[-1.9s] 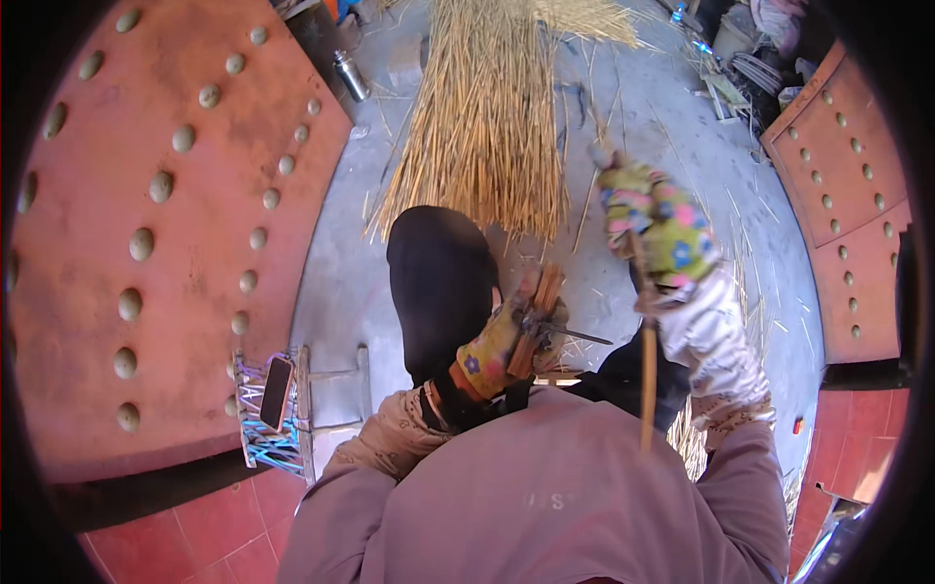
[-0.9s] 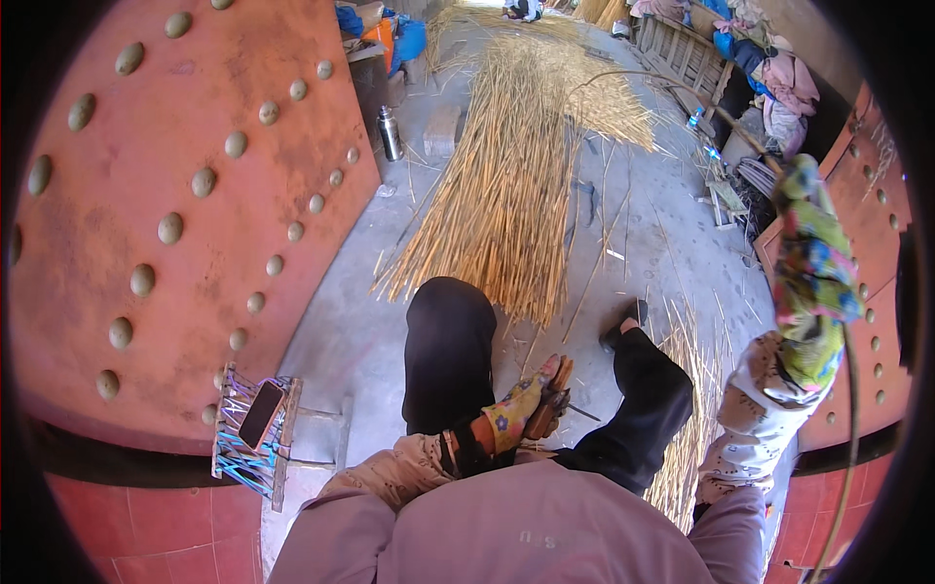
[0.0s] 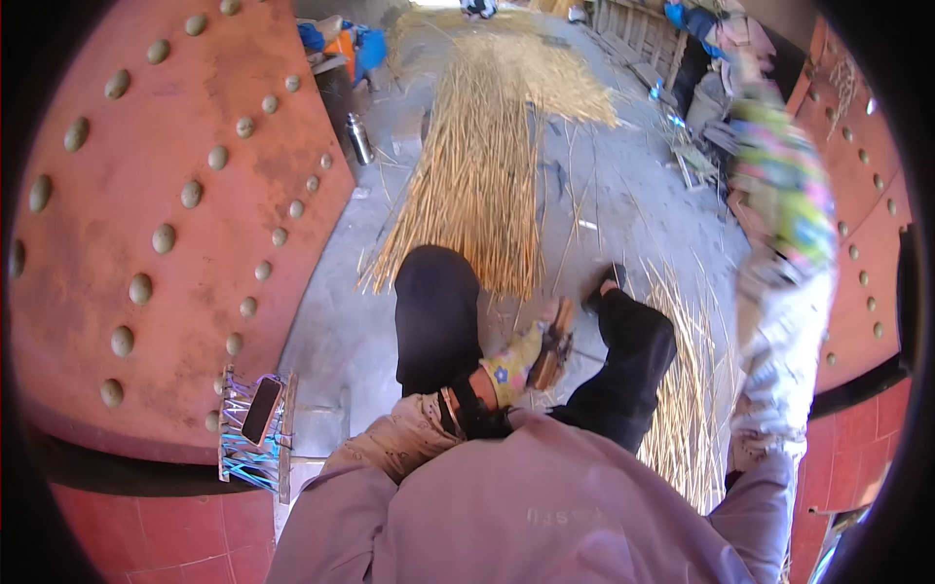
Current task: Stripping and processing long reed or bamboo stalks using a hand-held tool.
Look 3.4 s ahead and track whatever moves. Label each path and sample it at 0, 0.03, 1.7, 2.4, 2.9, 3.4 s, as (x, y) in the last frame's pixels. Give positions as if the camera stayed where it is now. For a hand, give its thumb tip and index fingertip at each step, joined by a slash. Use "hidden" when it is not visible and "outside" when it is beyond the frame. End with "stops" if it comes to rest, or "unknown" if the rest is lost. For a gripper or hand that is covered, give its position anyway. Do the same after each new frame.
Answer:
wooden stripping tool with metal pin: (552, 346) (538, 342) (564, 253) (588, 220) (583, 226) (620, 263)
long reed stalk: (742, 88) (688, 86) (571, 173) (566, 181) (562, 177) (598, 197)
left hand: (553, 310)/(562, 345) (550, 306)/(561, 341) (555, 206)/(570, 239) (562, 195)/(582, 211) (562, 214)/(584, 224) (597, 242)/(612, 261)
right hand: (786, 144)/(774, 123) (755, 136)/(742, 118) (596, 175)/(579, 168) (674, 468)/(671, 470) (629, 360)/(625, 369) (632, 326)/(623, 337)

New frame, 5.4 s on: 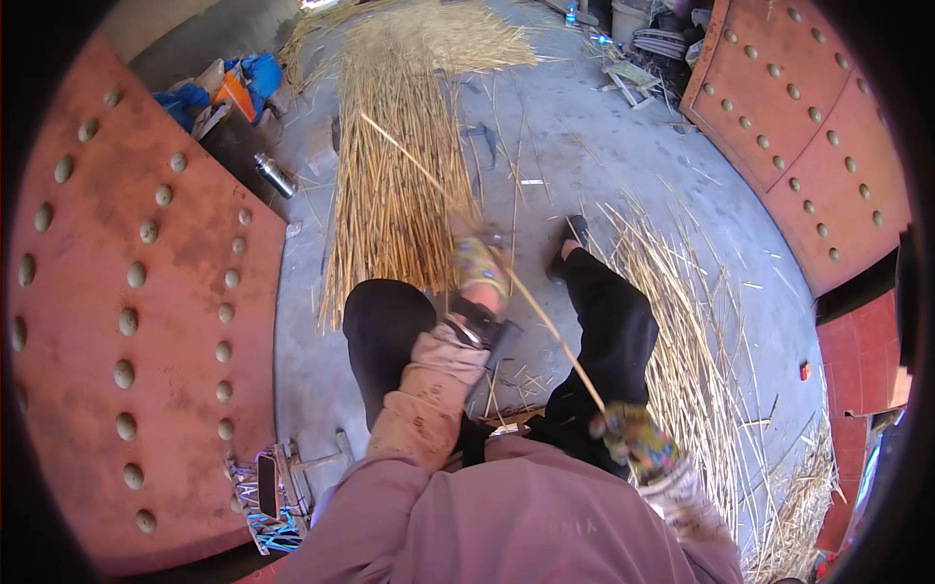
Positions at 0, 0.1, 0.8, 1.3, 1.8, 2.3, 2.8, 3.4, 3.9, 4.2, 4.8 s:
wooden stripping tool with metal pin: (492, 245) (484, 238) (412, 199) (424, 247) (416, 257) (489, 304) (504, 376) (481, 315) (477, 229) (471, 226) (374, 222)
long reed stalk: (497, 258) (503, 265) (719, 267) hidden hidden hidden hidden hidden hidden hidden hidden
long reed stalk: (516, 187) (516, 187) (516, 187) (516, 187) (520, 183) (516, 158) (573, 213) (480, 203) (423, 185) (455, 241) (605, 314)
left hand: (518, 254)/(503, 252) (488, 226)/(496, 238) (373, 182)/(401, 190) (392, 224)/(428, 239) (388, 238)/(425, 255) (481, 264)/(500, 286) (499, 325)/(521, 364) (488, 267)/(509, 303) (441, 210)/(477, 222) (419, 215)/(458, 220) (343, 207)/(372, 206)
right hand: (619, 421)/(601, 421) (619, 439)/(604, 445) (713, 403)/(715, 393) (546, 275)/(547, 274) (519, 287)/(519, 287) (518, 251)/(506, 257) (597, 137)/(586, 148) (527, 186)/(513, 189) (558, 343)/(549, 347) (623, 420)/(613, 417) (686, 405)/(677, 409)

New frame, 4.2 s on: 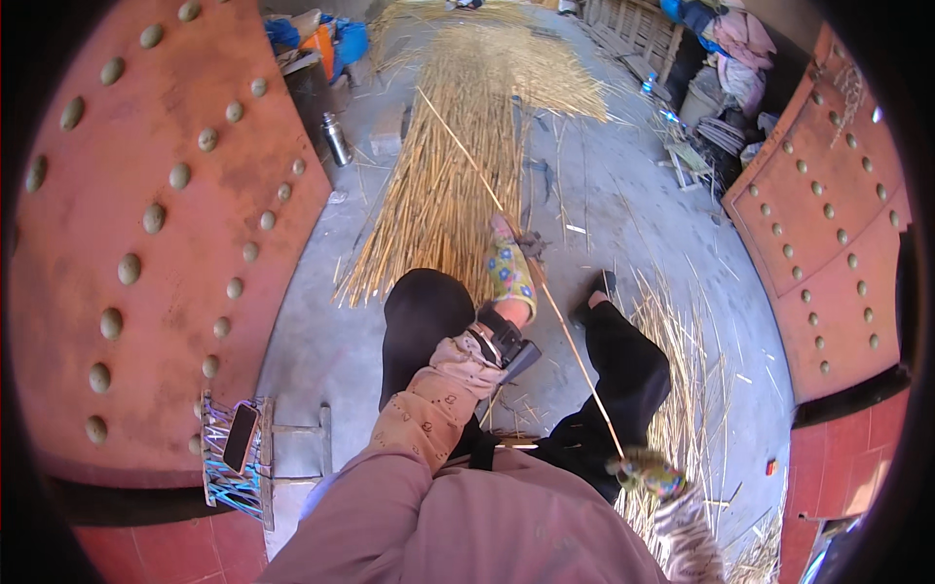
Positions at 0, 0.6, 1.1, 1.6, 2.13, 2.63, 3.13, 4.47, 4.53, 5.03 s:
wooden stripping tool with metal pin: (527, 248) (436, 217) (440, 231) (447, 253) (505, 324) (533, 383) (530, 374) (533, 230) (524, 236) (477, 235)
long reed stalk: (526, 255) (626, 356) hidden hidden hidden hidden hidden hidden hidden hidden
long reed stalk: hidden hidden hidden hidden (511, 264) (635, 257) (567, 282) (522, 221) (512, 224) (489, 264)
left hand: (485, 224)/(515, 240) (414, 192)/(438, 201) (405, 205)/(431, 216) (422, 227)/(454, 253) (496, 288)/(513, 313) (536, 340)/(550, 381) (535, 335)/(541, 374) (494, 207)/(518, 225) (488, 211)/(513, 226) (475, 209)/(484, 221)
right hand: (615, 456)/(605, 453) (667, 455)/(659, 458) (585, 293)/(583, 278) (448, 308)/(446, 307) (510, 389)/(493, 387) (645, 234)/(636, 225) (575, 268)/(568, 274) (613, 457)/(597, 464) (636, 476)/(619, 471) (613, 448)/(607, 456)

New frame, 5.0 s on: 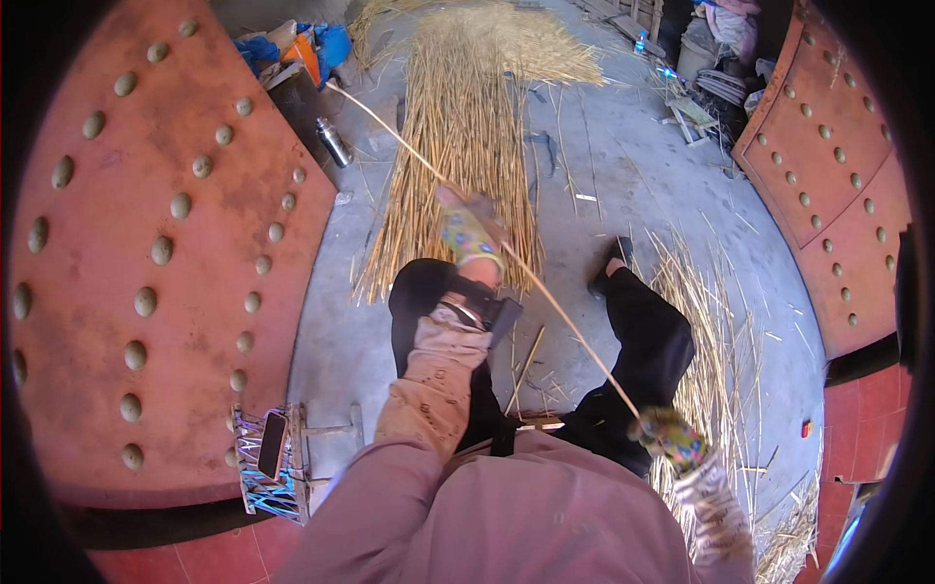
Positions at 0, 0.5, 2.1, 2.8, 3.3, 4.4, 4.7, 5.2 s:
wooden stripping tool with metal pin: (482, 213) (495, 222) (461, 238) (446, 239) (438, 243) (548, 365) (525, 364) (535, 364)
long reed stalk: (497, 241) (524, 269) (637, 173) (801, 254) hidden hidden hidden hidden
long reed stalk: hidden hidden hidden hidden (516, 201) (547, 258) (614, 184) (600, 205)
left hand: (475, 188)/(488, 198) (518, 225)/(496, 215) (460, 266)/(448, 234) (419, 219)/(450, 236) (404, 223)/(443, 242) (550, 317)/(555, 352) (521, 315)/(538, 354) (530, 311)/(546, 354)
right hand: (642, 421)/(637, 429) (629, 400)/(614, 409) (631, 170)/(641, 155) (788, 255)/(792, 249) (528, 288)/(530, 280) (574, 252)/(558, 256) (611, 159)/(597, 160) (625, 164)/(619, 183)

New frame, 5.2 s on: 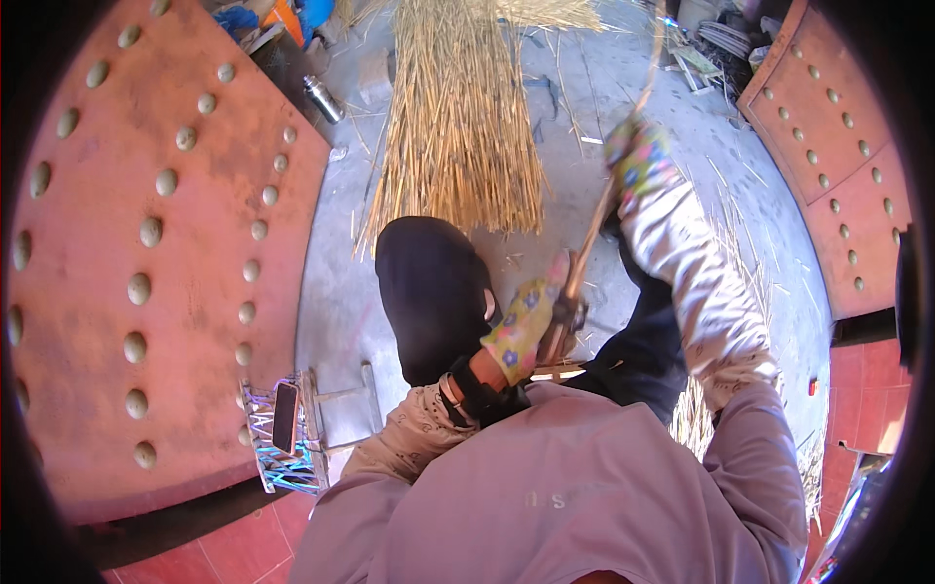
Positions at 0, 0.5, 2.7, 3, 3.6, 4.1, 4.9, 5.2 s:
wooden stripping tool with metal pin: (564, 311) (568, 225) (559, 218) (506, 159) (469, 126) (485, 179) (468, 187) (489, 191)
long reed stalk: (625, 146) (566, 138) (577, 250) (579, 276) hidden hidden hidden hidden
left hand: (557, 254)/(574, 300) (567, 184)/(579, 227) (542, 183)/(564, 198) (520, 172)/(544, 156) (454, 108)/(477, 128) (455, 155)/(475, 167) (437, 167)/(479, 182) (459, 167)/(497, 185)
right hand: (645, 106)/(641, 125) (590, 87)/(580, 92) (609, 344)/(604, 322) (640, 382)/(627, 382) (694, 417)/(687, 404) (610, 163)/(587, 167) (555, 228)/(560, 227) (572, 220)/(570, 221)

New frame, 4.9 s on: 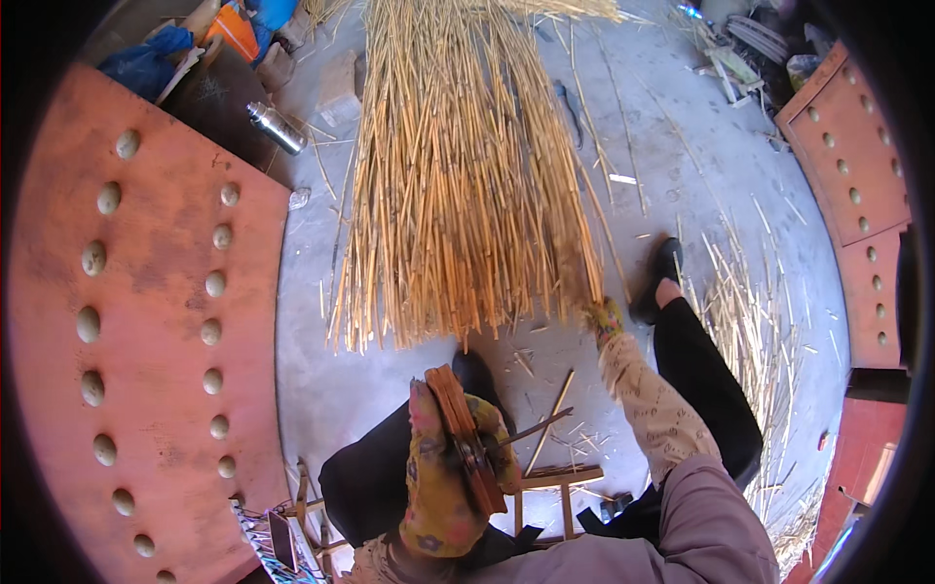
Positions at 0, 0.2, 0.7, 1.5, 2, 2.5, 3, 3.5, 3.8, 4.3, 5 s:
wooden stripping tool with metal pin: (467, 442) (503, 441) (551, 423) (537, 372) (521, 422) (555, 431) (570, 404) (569, 409) (563, 438) (569, 447) (589, 506)
long reed stalk: (596, 212) (596, 212) (606, 222) (606, 218) (606, 218) (606, 218) (606, 218) (606, 218) (606, 218) (606, 218) (589, 269)
left hand: (410, 399)/(487, 420) (450, 392)/(518, 421) (513, 375)/(552, 393) (477, 343)/(517, 343) (471, 379)/(532, 401) (525, 385)/(566, 415) (557, 362)/(574, 388) (551, 365)/(574, 398) (535, 395)/(568, 415) (545, 400)/(582, 427) (577, 469)/(601, 483)
right hand: (583, 302)/(588, 296) (607, 303)/(603, 299) (629, 300)/(624, 297) (794, 499)/(796, 497) (615, 305)/(610, 299) (620, 308)/(612, 305) (781, 466)/(778, 464) (797, 459)/(794, 459) (675, 300)/(673, 294) (598, 302)/(595, 302) (603, 333)/(571, 321)

